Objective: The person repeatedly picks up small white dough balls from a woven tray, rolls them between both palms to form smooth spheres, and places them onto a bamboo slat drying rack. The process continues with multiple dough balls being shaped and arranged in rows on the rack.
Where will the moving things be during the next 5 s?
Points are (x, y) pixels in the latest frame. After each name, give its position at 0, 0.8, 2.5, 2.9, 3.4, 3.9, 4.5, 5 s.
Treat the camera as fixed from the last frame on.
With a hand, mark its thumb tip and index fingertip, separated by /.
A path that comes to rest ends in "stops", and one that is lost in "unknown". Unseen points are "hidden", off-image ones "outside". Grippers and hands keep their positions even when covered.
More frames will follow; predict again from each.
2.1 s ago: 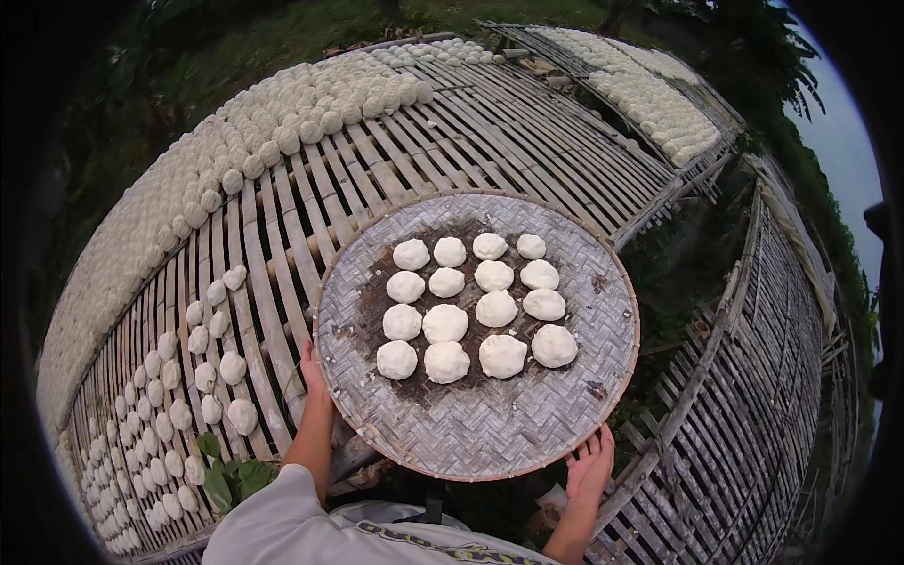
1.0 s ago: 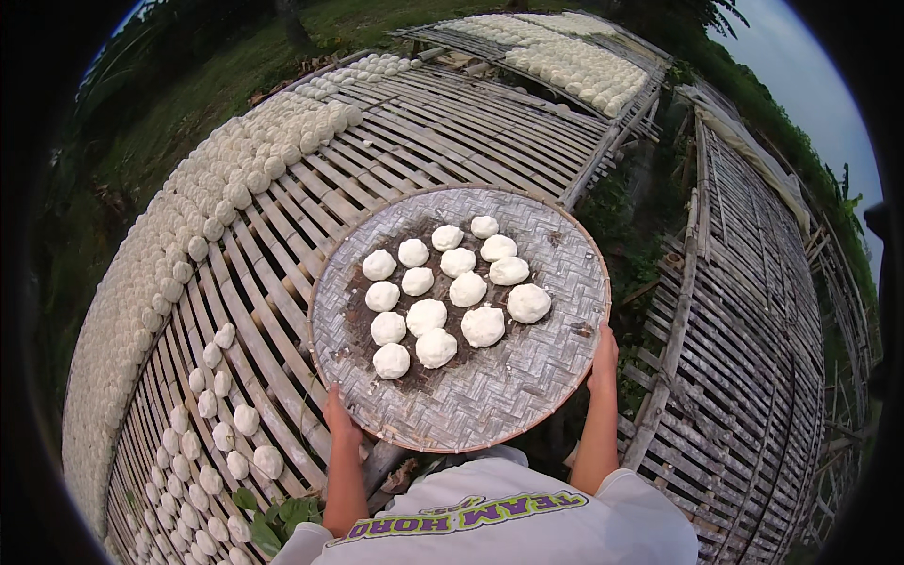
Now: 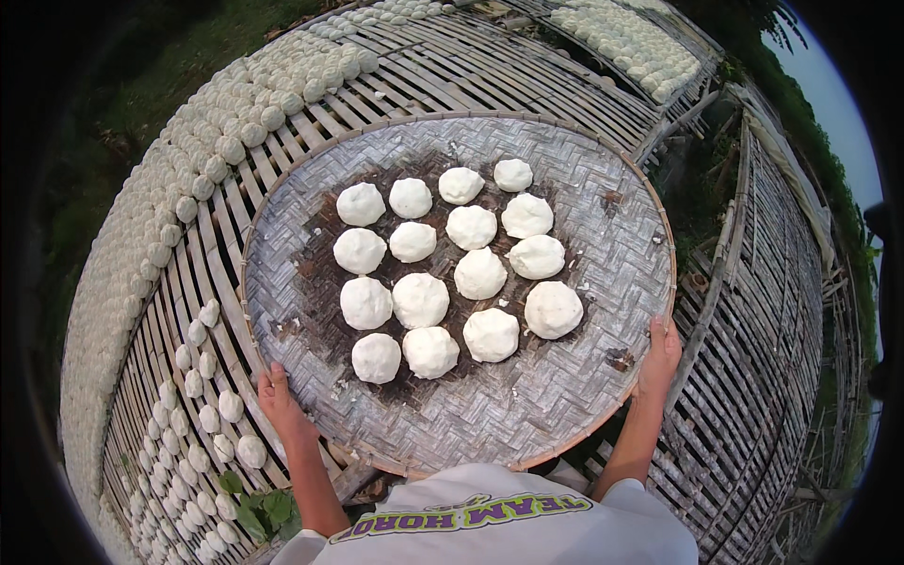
round woven bamboo tray: (459, 290) (440, 200) (423, 203) stops
thin green vine tendril: hidden hidden (289, 382) (305, 481) (267, 449) (268, 421) (261, 516) (270, 449)
white dough ball: (376, 359) (386, 232) (389, 244) stops
white dough ball: (431, 352) (425, 226) stops
white dough ball: (366, 302) (378, 203) stops
white dough ball: (420, 299) (415, 198) stops
white dough ball: (492, 335) (467, 208) stops
left hand: (275, 360)/(284, 360) (315, 240)/(320, 242) (287, 411)/(283, 411) (286, 489)/(286, 487) (279, 471)/(275, 469) (267, 519)/(257, 518) outside outside
right hand: (659, 315)/(651, 302) (572, 179)/(570, 184) (367, 328)/(359, 309) (319, 430)/(308, 421) (293, 463)/(299, 464) (262, 410)/(276, 418) (278, 528)/(272, 528) (278, 452)/(280, 444)

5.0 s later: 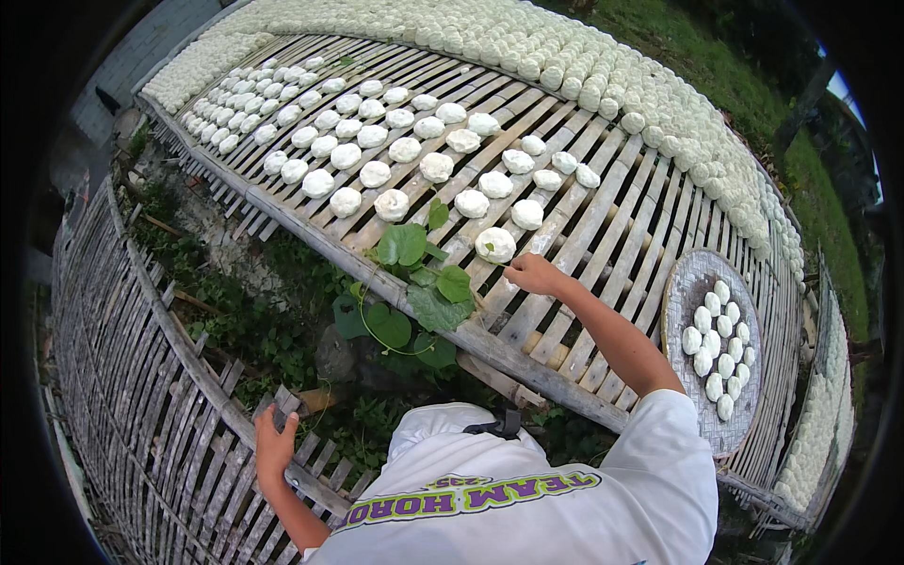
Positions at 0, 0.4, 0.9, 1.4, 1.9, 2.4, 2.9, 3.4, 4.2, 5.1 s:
thin green vine tendril: (504, 263) (456, 287) hidden hidden hidden hidden hidden hidden hidden hidden
white dough ball: (691, 340) (691, 340) (691, 340) (690, 339) (690, 340) (611, 331) (575, 302) (559, 301) hidden (558, 302)
white dough ball: (702, 362) (702, 362) (702, 362) (702, 362) (702, 362) (702, 362) (702, 362) (702, 362) (695, 357) (658, 345)
left hand: (293, 418)/(271, 405) (404, 346)/(397, 320) (534, 374)/(540, 356) (553, 362)/(552, 352) (567, 345)/(561, 340) (604, 290)/(629, 298) (531, 257)/(527, 261) (549, 273)/(542, 258) (582, 295)/(570, 275) (647, 316)/(664, 330)
right hand: (507, 274)/(511, 273) (451, 291)/(458, 294) (649, 360)/(628, 341) (689, 341)/(699, 338) (696, 326)/(696, 320) (623, 327)/(626, 304) (588, 286)/(572, 279) (565, 319)/(576, 298) (684, 350)/(700, 351) (675, 343)/(679, 329)

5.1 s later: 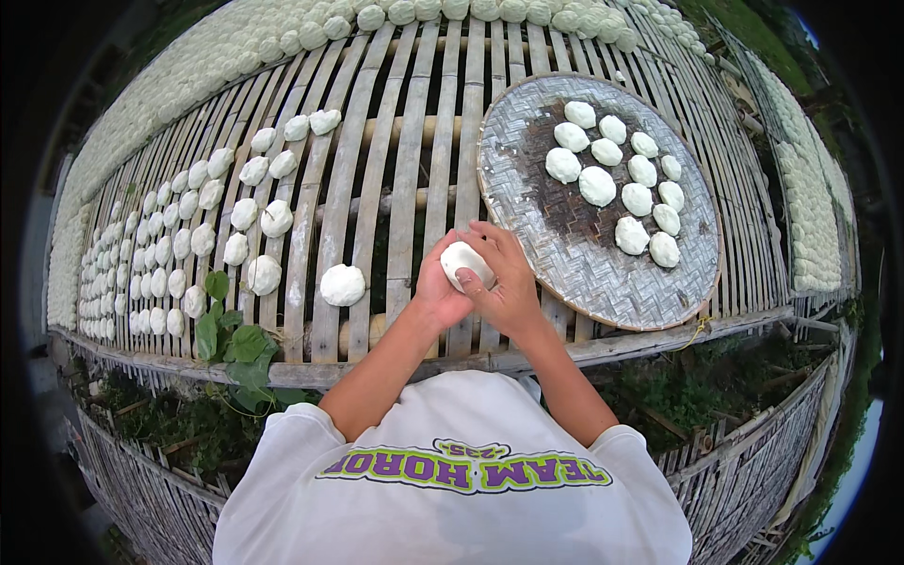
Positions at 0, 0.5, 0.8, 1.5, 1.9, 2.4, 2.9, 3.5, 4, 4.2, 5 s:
white dough ball: (465, 266) (450, 266) (423, 264) (335, 246) (343, 239) stops
white dough ball: (562, 165) (562, 165) (562, 165) (562, 165) (558, 162) (568, 155) (454, 245) (449, 252) (466, 261) (459, 244) (452, 262)
left hand: (445, 231)/(486, 227) (424, 218)/(471, 212) (394, 221)/(439, 214) (259, 284)/(282, 270) (298, 273)/(315, 268) (338, 253)/(356, 251) (422, 196)/(467, 191) (414, 195)/(467, 196) (423, 202)/(468, 203) (423, 199)/(459, 197) (388, 230)/(433, 225)
right hand: (469, 261)/(470, 234) (433, 267)/(440, 229) (397, 274)/(404, 223) (330, 257)/(325, 224) (541, 160)/(556, 150) (559, 147)/(565, 144) (506, 217)/(491, 200) (478, 249)/(477, 212) (491, 238)/(480, 215) (498, 238)/(479, 207) (454, 255)/(440, 235)

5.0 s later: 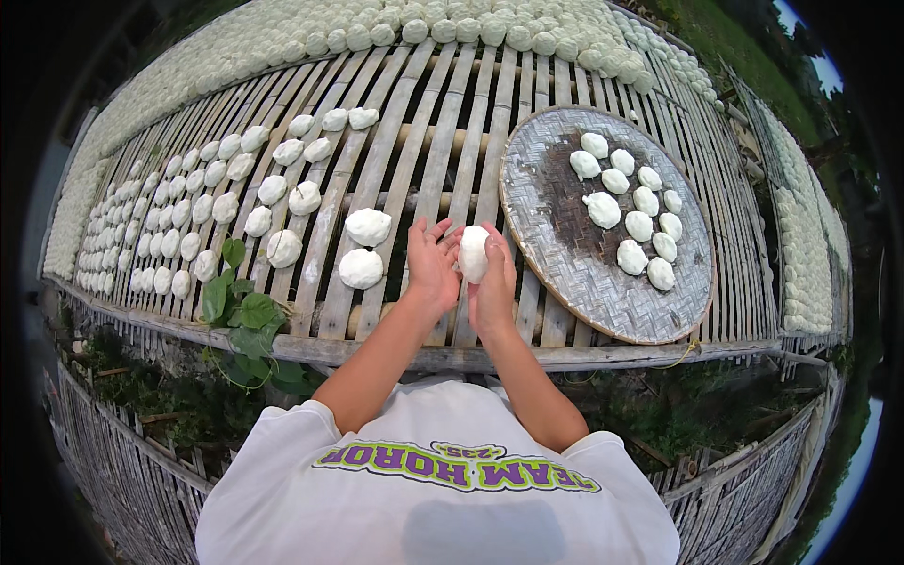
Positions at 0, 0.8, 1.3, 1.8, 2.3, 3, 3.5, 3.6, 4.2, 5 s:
white dough ball: (473, 253) (422, 247) (381, 254) (409, 198) (379, 185) stops
white dough ball: (603, 209) (603, 209) (603, 209) (603, 209) (603, 209) (599, 207) (592, 199) (581, 198) (590, 209) (446, 257)
left hand: (418, 217)/(457, 221) (373, 211)/(409, 209) (363, 211)/(405, 199) (321, 218)/(322, 210) (329, 248)/(336, 243) (361, 237)/(370, 236) (354, 233)/(366, 236) (350, 236)/(362, 237) (397, 225)/(408, 225) (413, 204)/(447, 209)
right hand: (478, 245)/(465, 227) (442, 229)/(431, 213) (379, 236)/(377, 205) (399, 176)/(403, 177) (431, 209)/(441, 189) (596, 203)/(615, 200) (579, 197)/(596, 189) (569, 196)/(583, 185) (615, 207)/(601, 197) (474, 231)/(458, 223)

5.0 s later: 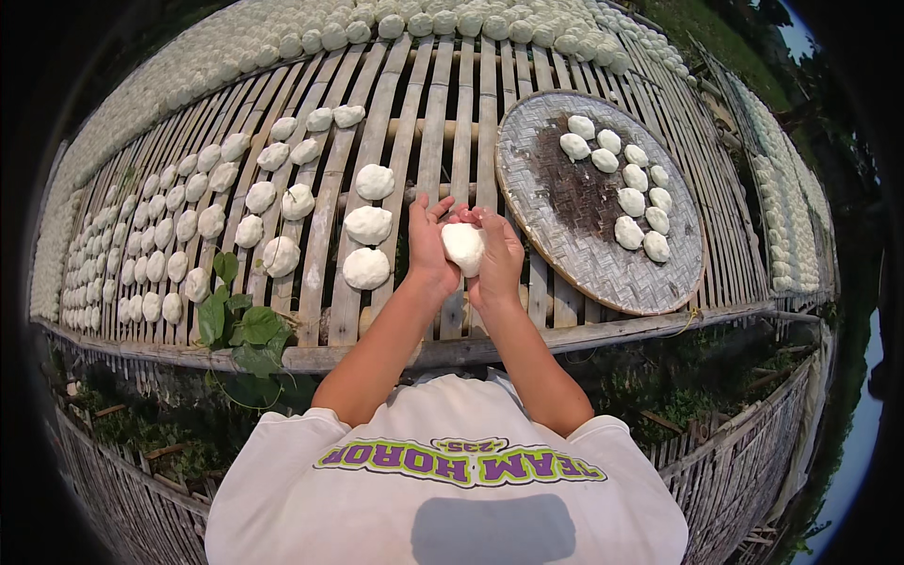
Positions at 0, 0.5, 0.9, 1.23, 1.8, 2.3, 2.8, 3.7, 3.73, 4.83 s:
white dough ball: (463, 246) (471, 258) (462, 273) (443, 276) (421, 257) (415, 258) (415, 188) (387, 148) stops
white dough ball: (629, 233) (629, 233) (629, 233) (629, 233) (629, 233) (629, 233) (629, 233) (629, 233) (631, 232) (531, 264)
left hand: (420, 196)/(452, 199) (423, 205)/(447, 202) (408, 220)/(442, 221) (407, 217)/(447, 214) (395, 205)/(435, 200) (389, 215)/(425, 208) (346, 232)/(348, 223) (365, 263)/(376, 261) (369, 264)/(379, 262) (515, 223)/(550, 233)
right hand: (488, 218)/(470, 212) (489, 233)/(472, 218) (483, 242)/(463, 231) (464, 251)/(454, 228) (453, 239)/(452, 215) (436, 239)/(440, 209) (406, 173)/(414, 174) (579, 215)/(592, 207) (597, 218)/(611, 212) (573, 238)/(558, 221)

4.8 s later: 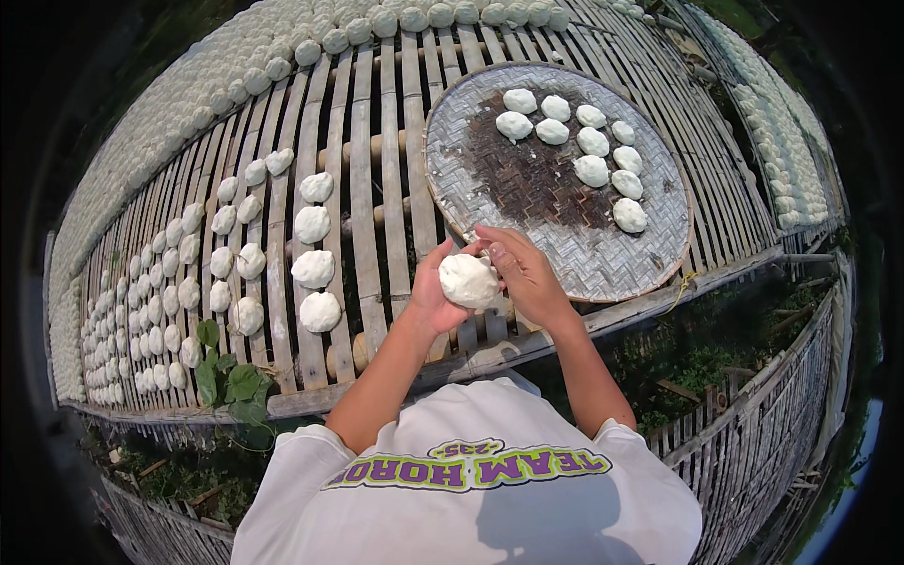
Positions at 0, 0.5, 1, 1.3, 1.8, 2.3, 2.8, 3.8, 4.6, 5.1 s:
white dough ball: (468, 280) (482, 257) (479, 247) (450, 255) (475, 247) (453, 235) (410, 255) (375, 226) (316, 153) (316, 153)
left hand: (444, 238)/(485, 239) (430, 228)/(463, 225) (443, 213)/(475, 216) (434, 230)/(453, 230) (433, 212)/(446, 213) (399, 211)/(423, 206) (379, 213)/(417, 202) (312, 289)/(300, 271) (418, 267)/(424, 264) (529, 305)/(532, 275)
right hand: (496, 248)/(483, 229) (512, 242)/(486, 229) (507, 222)/(493, 212) (554, 214)/(554, 204) (495, 217)/(472, 212) (473, 213)/(463, 196) (420, 233)/(408, 212) (365, 199)/(365, 208) (309, 101)/(322, 82) outside

